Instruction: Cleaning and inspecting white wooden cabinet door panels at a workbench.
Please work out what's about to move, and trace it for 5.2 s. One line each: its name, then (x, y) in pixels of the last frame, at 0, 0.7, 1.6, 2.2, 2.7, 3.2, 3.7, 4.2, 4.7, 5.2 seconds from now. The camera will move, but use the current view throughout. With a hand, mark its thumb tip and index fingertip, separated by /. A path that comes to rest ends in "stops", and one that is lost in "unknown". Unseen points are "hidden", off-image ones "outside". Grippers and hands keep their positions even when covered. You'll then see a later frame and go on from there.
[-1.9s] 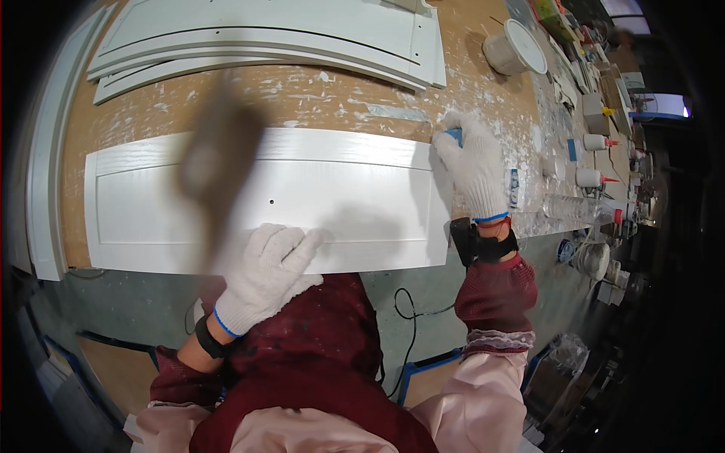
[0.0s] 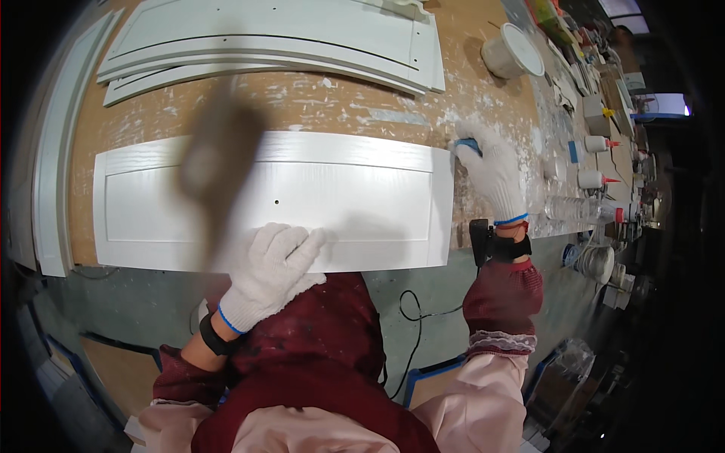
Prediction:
white cabinet door panel: (263, 202) (245, 195) (234, 190) (252, 188) (260, 194) (259, 210) (270, 201) (251, 200) (256, 198) (259, 185)
small blue sponge block: (468, 145) (475, 153) (173, 114) (124, 122) (110, 172) (118, 264) (121, 262) (113, 246) (116, 246) (107, 231)
left hand: (319, 281)/(319, 236) (254, 252)/(254, 227) (300, 250)/(298, 240) (308, 248)/(308, 239) (311, 249)/(309, 240) (307, 243)/(300, 238) (326, 241)/(325, 228) (301, 235)/(307, 227) (310, 241)/(311, 231) (316, 231)/(318, 222)
right hand: (463, 147)/(461, 130) (471, 155)/(472, 133) (159, 128)/(178, 99) (115, 142)/(128, 117) (103, 190)/(112, 154) (125, 274)/(110, 256) (125, 271)/(113, 254) (116, 260)/(110, 239) (118, 257)/(110, 236) (107, 247)/(104, 215)

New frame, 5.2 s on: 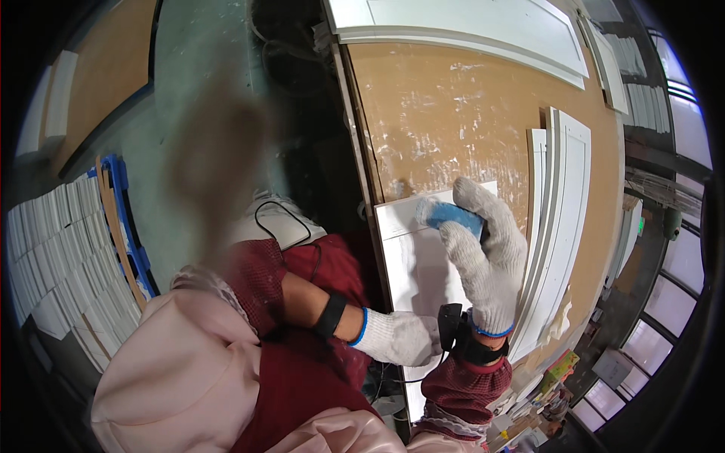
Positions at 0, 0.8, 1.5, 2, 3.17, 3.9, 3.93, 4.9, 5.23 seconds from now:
white cabinet door panel: (433, 290) (426, 287) (418, 288) (417, 286) (439, 317) (433, 318) (434, 318) (415, 300) (415, 301)
small blue sponge block: (452, 217) (457, 272) (400, 212) (417, 197) (398, 405) (406, 400) (410, 396) (422, 242) (420, 240)
left hand: (420, 354)/(422, 350) (405, 349)/(418, 344) (392, 348)/(399, 347) (398, 353)/(409, 349) (376, 311)/(367, 308) (374, 310)/(366, 313) (377, 304)/(369, 308) (394, 308)/(393, 303) (393, 308)/(392, 304)
right hand: (442, 228)/(457, 190) (449, 287)/(469, 242) (385, 224)/(408, 189) (399, 214)/(427, 181) (392, 410)/(407, 394) (394, 405)/(416, 383) (397, 401)/(420, 376) (405, 242)/(414, 216) (403, 242)/(413, 218)

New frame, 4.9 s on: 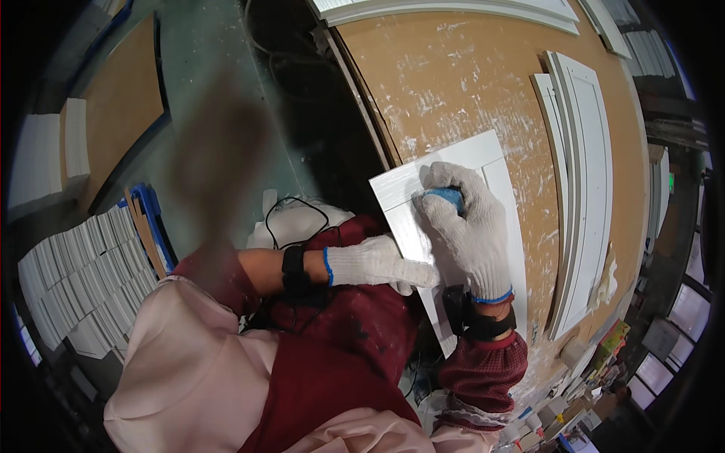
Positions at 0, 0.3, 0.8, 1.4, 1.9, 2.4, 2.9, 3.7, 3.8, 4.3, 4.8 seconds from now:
white cabinet door panel: (451, 267) (450, 268) (450, 269) (450, 270) (451, 272) (452, 280) (451, 286) (453, 276) (453, 277) (466, 241) (467, 260)
small blue sponge block: (444, 198) (442, 197) (442, 196) (444, 205) (446, 212) (449, 228) (452, 240) (440, 203) (444, 213) (458, 268) (466, 308)
left hand: (429, 277)/(429, 274) (428, 277)/(428, 275) (428, 276)/(428, 275) (428, 279)/(430, 277) (426, 279)/(426, 276) (424, 276)/(424, 274) (421, 278)/(421, 275) (423, 279)/(423, 272) (424, 279)/(422, 271) (414, 273)/(410, 275) (409, 266)/(405, 272)

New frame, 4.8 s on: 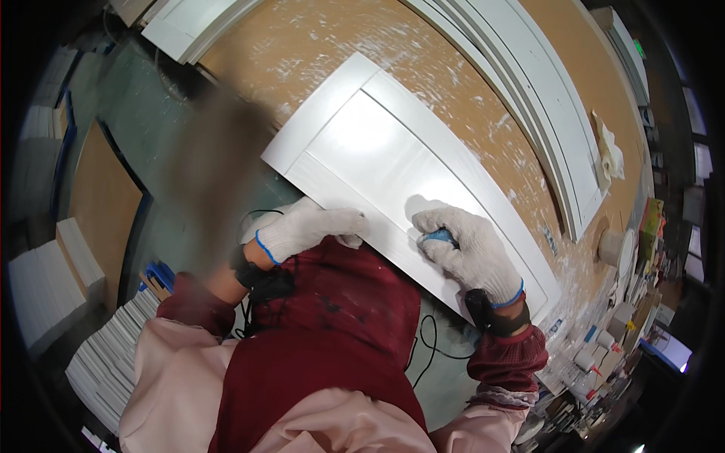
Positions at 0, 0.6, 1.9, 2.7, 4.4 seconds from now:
white cabinet door panel: (417, 188) (433, 210) (427, 219) (428, 224) (440, 223)
small blue sponge block: (437, 238) (476, 276) (514, 319) (533, 330) (525, 331)
left hand: (355, 220)/(358, 227) (345, 214)/(344, 226) (303, 183)/(312, 185) (314, 185)/(323, 190) (323, 206)/(323, 201)
right hand: (425, 246)/(425, 225) (465, 285)/(464, 264) (505, 324)/(505, 306) (523, 333)/(525, 320) (517, 329)/(521, 321)

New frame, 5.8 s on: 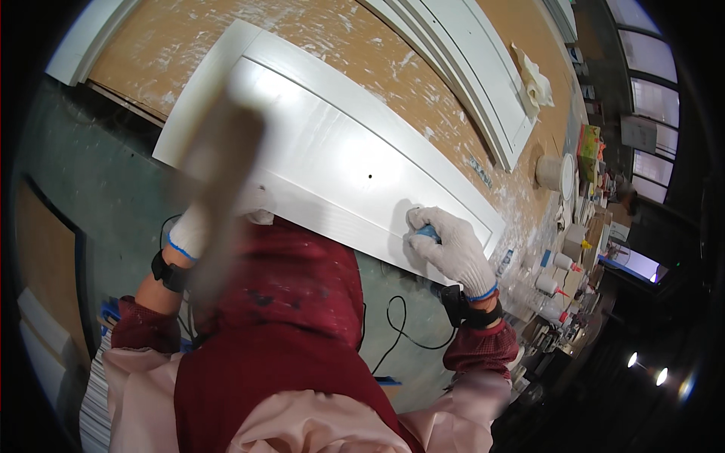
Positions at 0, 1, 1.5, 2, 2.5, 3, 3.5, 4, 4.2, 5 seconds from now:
white cabinet door panel: (346, 162) (305, 139) (298, 154) (315, 148) (307, 142) (304, 146) (338, 169) (339, 163) (340, 164) (362, 178)
small blue sponge block: (425, 233) (325, 171) (259, 133) (215, 112) (324, 69) (278, 49) (328, 83) (376, 122) (401, 141) (463, 200)
left hand: (249, 193)/(254, 200) (269, 196)/(269, 212) (270, 193)/(275, 198) (279, 199)/(288, 196) (276, 197)/(284, 191) (275, 202)/(279, 205) (262, 202)/(266, 213) (259, 193)/(264, 200) (259, 194)/(264, 200) (248, 188)/(251, 187)
right hand: (418, 237)/(417, 223) (309, 187)/(316, 168) (245, 151)/(252, 135) (201, 127)/(210, 109) (297, 75)/(312, 51) (253, 55)/(269, 37) (292, 69)/(296, 58) (367, 122)/(372, 117) (390, 139)/(397, 135) (453, 196)/(458, 186)

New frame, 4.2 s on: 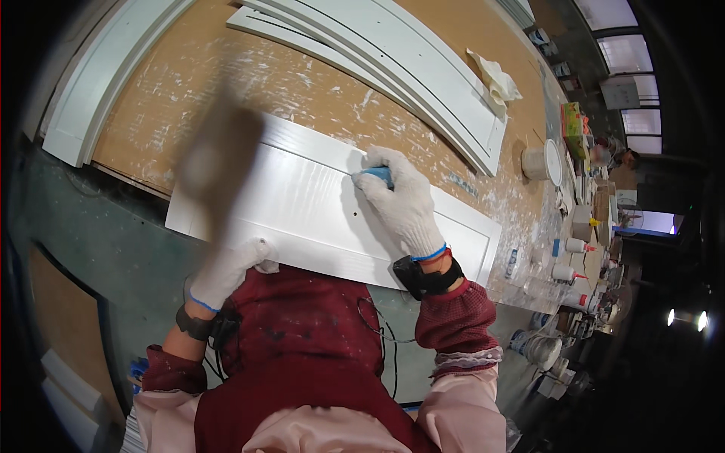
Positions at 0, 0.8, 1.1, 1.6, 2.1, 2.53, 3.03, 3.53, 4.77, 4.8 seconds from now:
white cabinet door panel: (328, 207) (354, 215) (355, 217) (352, 217) (348, 217) (345, 215) (335, 204) (316, 198) (302, 196) (303, 196)
small blue sponge block: (376, 176) (452, 213) (472, 226) (493, 240) (506, 241) (504, 222) (507, 229) (391, 166) (264, 126) (264, 126)
left hand: (263, 246)/(269, 251) (254, 242)/(256, 241) (252, 239)/(255, 237) (244, 236)/(246, 234) (240, 245)/(240, 235) (242, 243)/(244, 238) (264, 241)/(271, 239) (272, 247)/(282, 251) (289, 250)/(294, 251) (290, 251)/(294, 252)
right hand: (365, 176)/(372, 171) (441, 212)/(445, 201) (460, 224)/(466, 215) (482, 235)/(489, 232) (495, 235)/(501, 231) (495, 218)/(502, 215) (494, 227)/(500, 222) (375, 173)/(381, 153) (250, 141)/(259, 105) (248, 141)/(257, 105)

